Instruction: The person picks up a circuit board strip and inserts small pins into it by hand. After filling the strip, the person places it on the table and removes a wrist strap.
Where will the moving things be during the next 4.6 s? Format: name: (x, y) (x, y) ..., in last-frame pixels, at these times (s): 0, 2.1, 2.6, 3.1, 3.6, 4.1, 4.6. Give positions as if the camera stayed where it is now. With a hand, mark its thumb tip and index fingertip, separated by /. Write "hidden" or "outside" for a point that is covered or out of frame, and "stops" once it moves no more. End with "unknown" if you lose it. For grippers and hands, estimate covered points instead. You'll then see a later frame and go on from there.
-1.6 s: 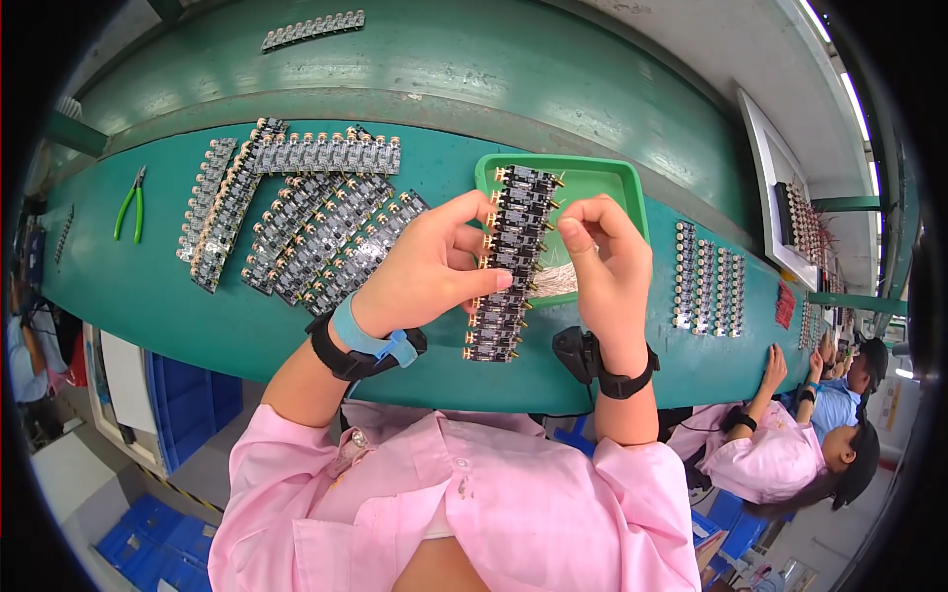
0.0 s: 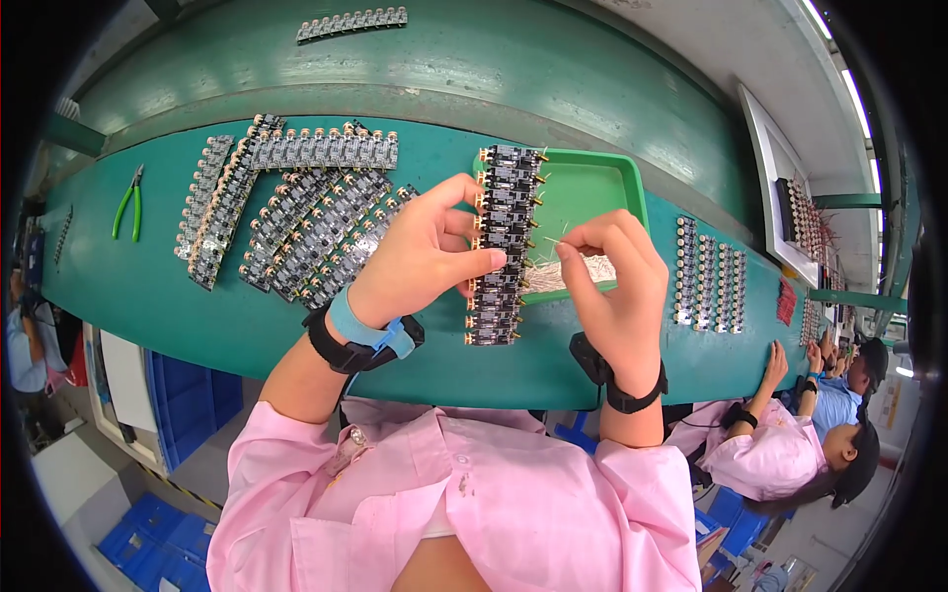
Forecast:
black circuit board strip: (504, 244) (508, 247) (510, 248) (509, 248) (509, 248) (488, 223) (473, 215)
black circuit board strip: (353, 22) (353, 22) (353, 22) (353, 22) (353, 22) (353, 22) (484, 43)
small white wire pin: (554, 241) (534, 268) (534, 269) hidden hidden hidden hidden
left hand: (504, 257)/(496, 213) (507, 264)/(503, 217) (508, 268)/(506, 219) (511, 269)/(507, 219) (513, 267)/(505, 218) (490, 233)/(476, 194) (477, 228)/(466, 181)
right hand: (574, 247)/(581, 243) (565, 246)/(573, 247) (560, 249)/(572, 250) (561, 234)/(569, 233) (556, 228)/(560, 222) (575, 221)/(570, 206) (520, 55)/(519, 34)

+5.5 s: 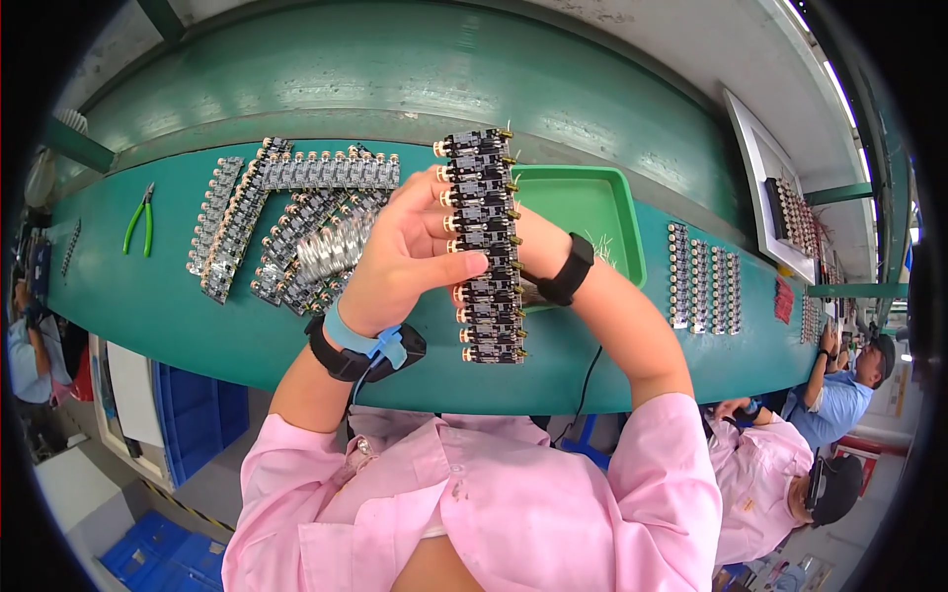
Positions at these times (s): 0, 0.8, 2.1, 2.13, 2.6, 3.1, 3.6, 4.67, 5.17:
black circuit board strip: (484, 246) (490, 248) (506, 262) (505, 262) (505, 261) (505, 261) (507, 263) (498, 252) (502, 254)
black circuit board strip: (344, 241) (358, 264) stops
left hand: (484, 259)/(479, 181) (495, 255)/(482, 210) (510, 271)/(500, 230) (509, 272)/(501, 230) (505, 279)/(501, 225) (506, 277)/(497, 229) (509, 279)/(505, 227) (501, 262)/(490, 225) (504, 263)/(493, 226)
right hand: (432, 239)/(415, 209) (543, 287)/(538, 281) (552, 275)/(557, 266) (552, 275)/(557, 266) (552, 274)/(554, 269) (549, 273)/(552, 268) (551, 265)/(555, 259) (551, 285)/(551, 279) (556, 288)/(564, 280)

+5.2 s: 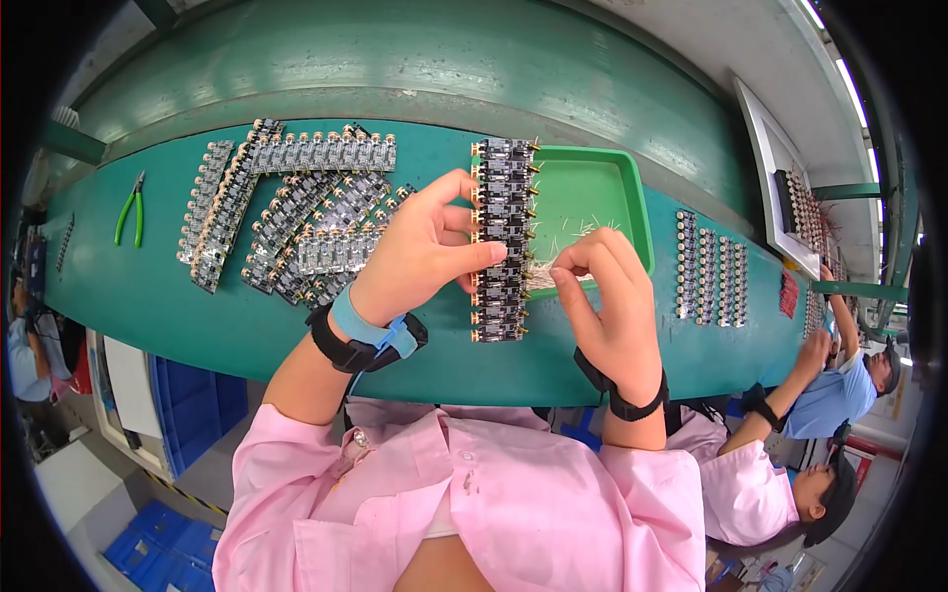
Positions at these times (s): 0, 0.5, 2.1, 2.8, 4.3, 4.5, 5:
small white wire pin: (544, 266) (539, 264) (536, 267) (537, 248) hidden hidden hidden
right hand: (560, 275)/(569, 268) (562, 271)/(567, 267) (557, 273)/(560, 268) (548, 257)/(549, 254) (556, 273)/(555, 264) (547, 278)/(550, 271) (546, 277)/(549, 273)

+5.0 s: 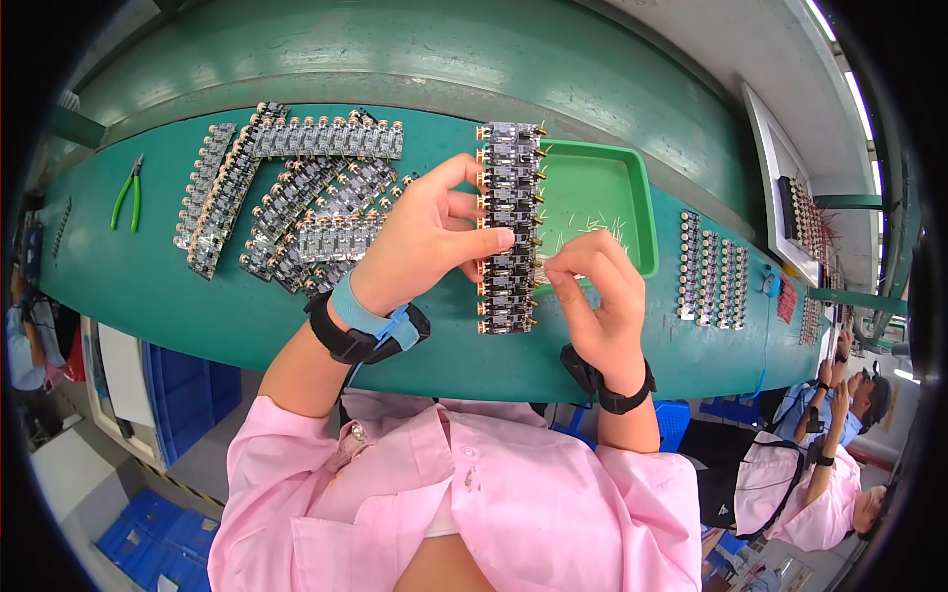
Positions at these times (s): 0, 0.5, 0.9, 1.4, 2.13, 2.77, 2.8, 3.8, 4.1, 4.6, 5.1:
small white wire pin: hidden hidden hidden hidden (551, 258) (544, 272) (544, 272) (541, 290) (540, 285) (541, 270) hidden
right hand: (554, 273)/(558, 269) (558, 275)/(559, 271) (551, 264)/(556, 259) (556, 268)/(555, 258) (572, 263)/(573, 257) (567, 280)/(570, 276) (567, 280)/(570, 276) (562, 293)/(570, 292) (561, 289)/(566, 287) (553, 276)/(556, 272) (553, 267)/(550, 249)

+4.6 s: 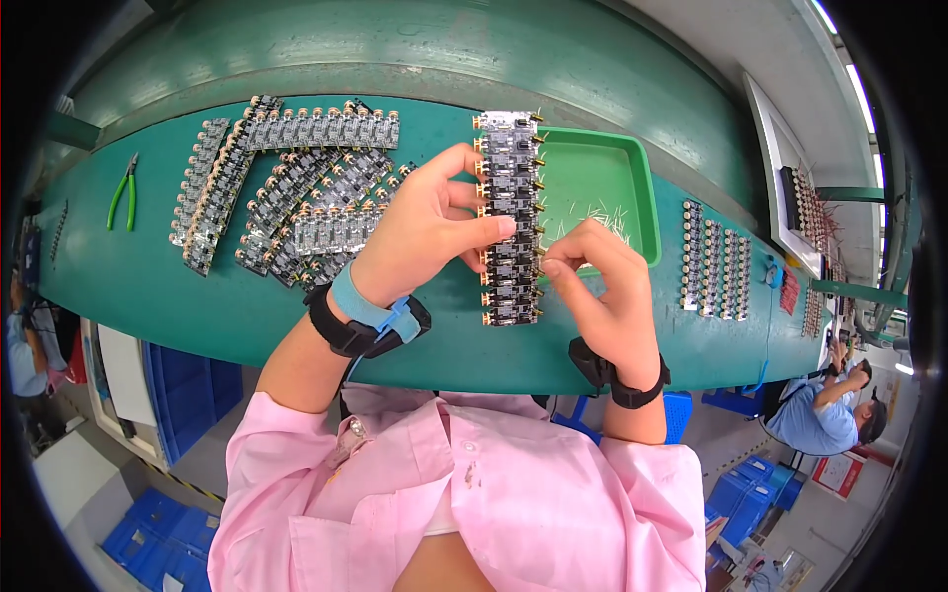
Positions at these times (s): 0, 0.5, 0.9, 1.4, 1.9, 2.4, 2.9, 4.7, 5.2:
small white wire pin: hidden hidden hidden (551, 260) (540, 284) stops
left hand: (517, 222)/(504, 183) (506, 211)/(493, 173) (505, 211)/(495, 160) stops
right hand: (555, 266)/(558, 261) (554, 256)/(551, 238) (552, 245)/(547, 235) (572, 264)/(575, 259) (564, 290)/(570, 286) (556, 288)/(569, 287) (557, 288)/(570, 287) stops

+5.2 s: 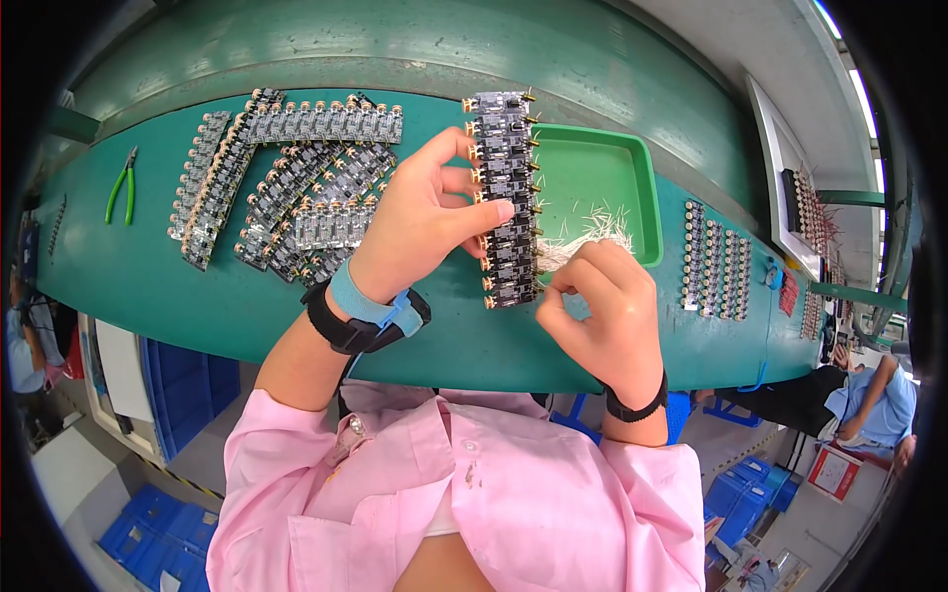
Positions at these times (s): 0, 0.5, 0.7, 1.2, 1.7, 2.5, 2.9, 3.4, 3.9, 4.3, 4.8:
small white wire pin: (544, 286) (546, 285) (545, 283) (552, 269) (546, 259) hidden hidden hidden hidden hidden hidden
left hand: (514, 207)/(499, 157) (513, 207)/(500, 161) (513, 207)/(498, 159) (514, 208)/(500, 159) (517, 208)/(501, 164) (510, 199)/(493, 159) (510, 200)/(493, 157) (510, 200)/(494, 158) (514, 205)/(499, 159) (501, 190)/(483, 150) (500, 188)/(483, 149)
right hand: (561, 291)/(574, 292) (565, 289)/(575, 291) (566, 288)/(575, 288) (571, 276)/(576, 275) (559, 268)/(565, 264) (571, 275)/(578, 274) (569, 276)/(575, 274) (567, 274)/(573, 272) (552, 270)/(558, 266) (565, 252)/(565, 240) (565, 254)/(565, 249)

